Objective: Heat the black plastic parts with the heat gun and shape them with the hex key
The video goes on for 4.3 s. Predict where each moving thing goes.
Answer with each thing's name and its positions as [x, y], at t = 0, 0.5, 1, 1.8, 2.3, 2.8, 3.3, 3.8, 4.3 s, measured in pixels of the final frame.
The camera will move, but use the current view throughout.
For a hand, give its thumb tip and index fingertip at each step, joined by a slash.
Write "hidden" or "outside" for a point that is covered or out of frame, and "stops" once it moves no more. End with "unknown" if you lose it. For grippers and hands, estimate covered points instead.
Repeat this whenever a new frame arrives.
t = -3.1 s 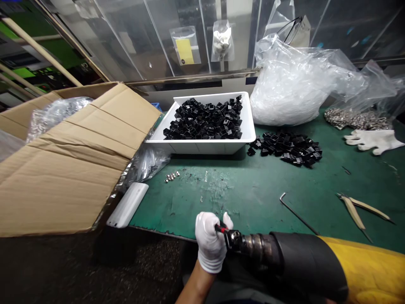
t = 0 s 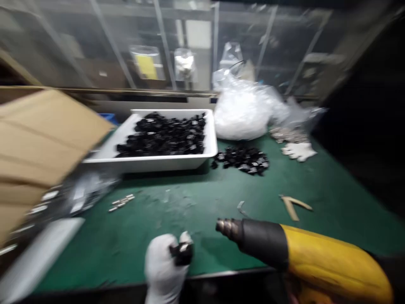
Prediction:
yellow and black heat gun: hidden [367, 190] [380, 201] [350, 202] stops
metal hex key: [243, 211] [243, 211] [243, 211] [250, 216] [219, 239] [220, 242] [220, 246] [220, 250] [220, 254]
red and black handled pliers: [174, 252] hidden hidden [201, 274] [200, 278] [201, 276] stops
small black plastic part: [184, 253] hidden hidden [204, 245] [206, 253] stops

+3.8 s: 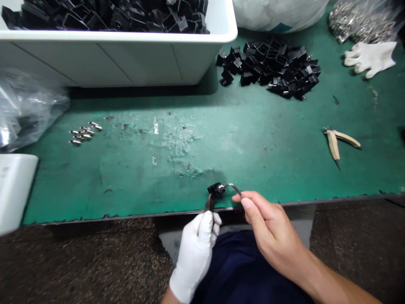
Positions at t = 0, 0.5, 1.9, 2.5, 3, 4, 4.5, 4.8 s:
metal hex key: [240, 193] [237, 196] [230, 195] [226, 189] [226, 189] [221, 194] [219, 193] [218, 196]
red and black handled pliers: [210, 207] [209, 207] [211, 211] [202, 219] [197, 227] [193, 226] stops
small black plastic part: [216, 190] [214, 190] [211, 186] [206, 196] [205, 196] [203, 199] [201, 201] [199, 202]
left hand: [209, 213]/[219, 226] [211, 211]/[220, 226] [211, 218]/[218, 218] [211, 229]/[211, 214] [204, 239]/[204, 220] [196, 240]/[197, 213] [194, 243]/[198, 216] [195, 241]/[201, 217]
right hand: [244, 205]/[232, 200] [241, 207]/[229, 200] [230, 209]/[217, 202] [234, 203]/[219, 204] [235, 203]/[222, 203] [235, 205]/[221, 209] [232, 201]/[223, 214] [230, 204]/[221, 220]

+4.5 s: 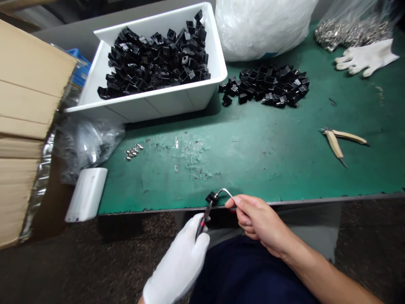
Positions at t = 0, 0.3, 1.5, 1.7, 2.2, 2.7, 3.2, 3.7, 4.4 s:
metal hex key: [230, 196] [228, 198] [229, 201] [229, 202] [229, 204] [229, 206] [227, 204] [232, 199] [233, 196]
red and black handled pliers: [204, 220] [206, 219] [211, 219] [212, 219] [214, 220] [214, 220] [214, 218] [211, 217] [211, 215]
left hand: [207, 231]/[211, 212] [208, 230]/[213, 212] [216, 215]/[217, 221] [217, 215]/[218, 224] [219, 217]/[222, 222] [221, 216]/[223, 223] [219, 219]/[222, 217] [218, 217]/[220, 225] [221, 212]/[218, 224]
right hand: [235, 196]/[228, 207] [232, 198]/[226, 211] [234, 204]/[226, 211] [235, 206]/[227, 214] [233, 212]/[227, 225] [232, 216]/[225, 226] [231, 211]/[225, 223] [235, 198]/[239, 211] [236, 194]/[239, 212]

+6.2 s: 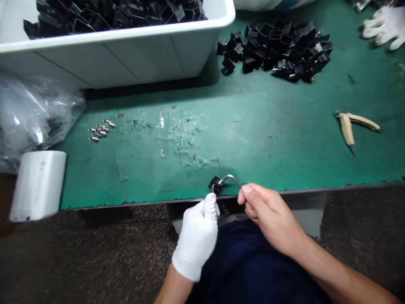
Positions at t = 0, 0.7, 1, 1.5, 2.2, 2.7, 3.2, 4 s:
metal hex key: [239, 183] [239, 185] [238, 184] [245, 178] [242, 182] [241, 183] [241, 185] [241, 191]
right hand: [246, 187]/[242, 207] [242, 184]/[249, 204] [245, 184]/[246, 205] [253, 178]/[253, 199] [250, 183]/[249, 204] [247, 183]/[247, 204] [248, 188]/[247, 208] [248, 198]/[241, 215]

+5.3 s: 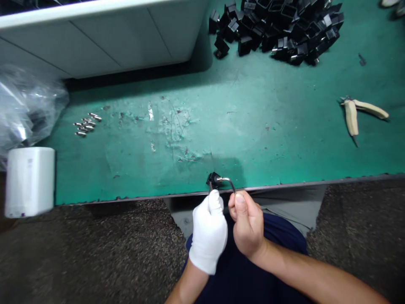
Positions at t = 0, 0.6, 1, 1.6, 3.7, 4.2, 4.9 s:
metal hex key: [233, 187] [230, 188] [236, 185] [238, 181] [83, 128] [165, 125] [248, 122]
red and black handled pliers: [211, 189] [210, 188] [212, 189] [211, 185] hidden outside [204, 108]
right hand: [239, 197]/[230, 210] [237, 198]/[227, 212] [243, 193]/[237, 207] [242, 176]/[246, 194] [134, 129]/[156, 148] unknown

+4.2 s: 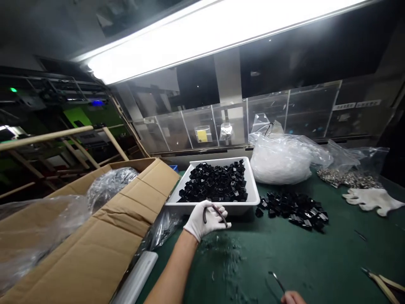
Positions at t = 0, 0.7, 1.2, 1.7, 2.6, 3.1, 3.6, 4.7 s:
metal hex key: [246, 258] [288, 268] [289, 257] [298, 257] [303, 253] [304, 252] [333, 250] outside
red and black handled pliers: [215, 213] [261, 251] [256, 231] hidden hidden hidden hidden [273, 285]
small black plastic part: [259, 213] [259, 213] [259, 213] [259, 213] hidden hidden hidden [277, 254]
left hand: [215, 200]/[217, 203] [267, 253]/[265, 239] [261, 238]/[257, 234] [270, 196]/[269, 195] [274, 196]/[275, 198] [274, 201]/[275, 202] [279, 202]/[272, 205] [288, 291]/[286, 288]

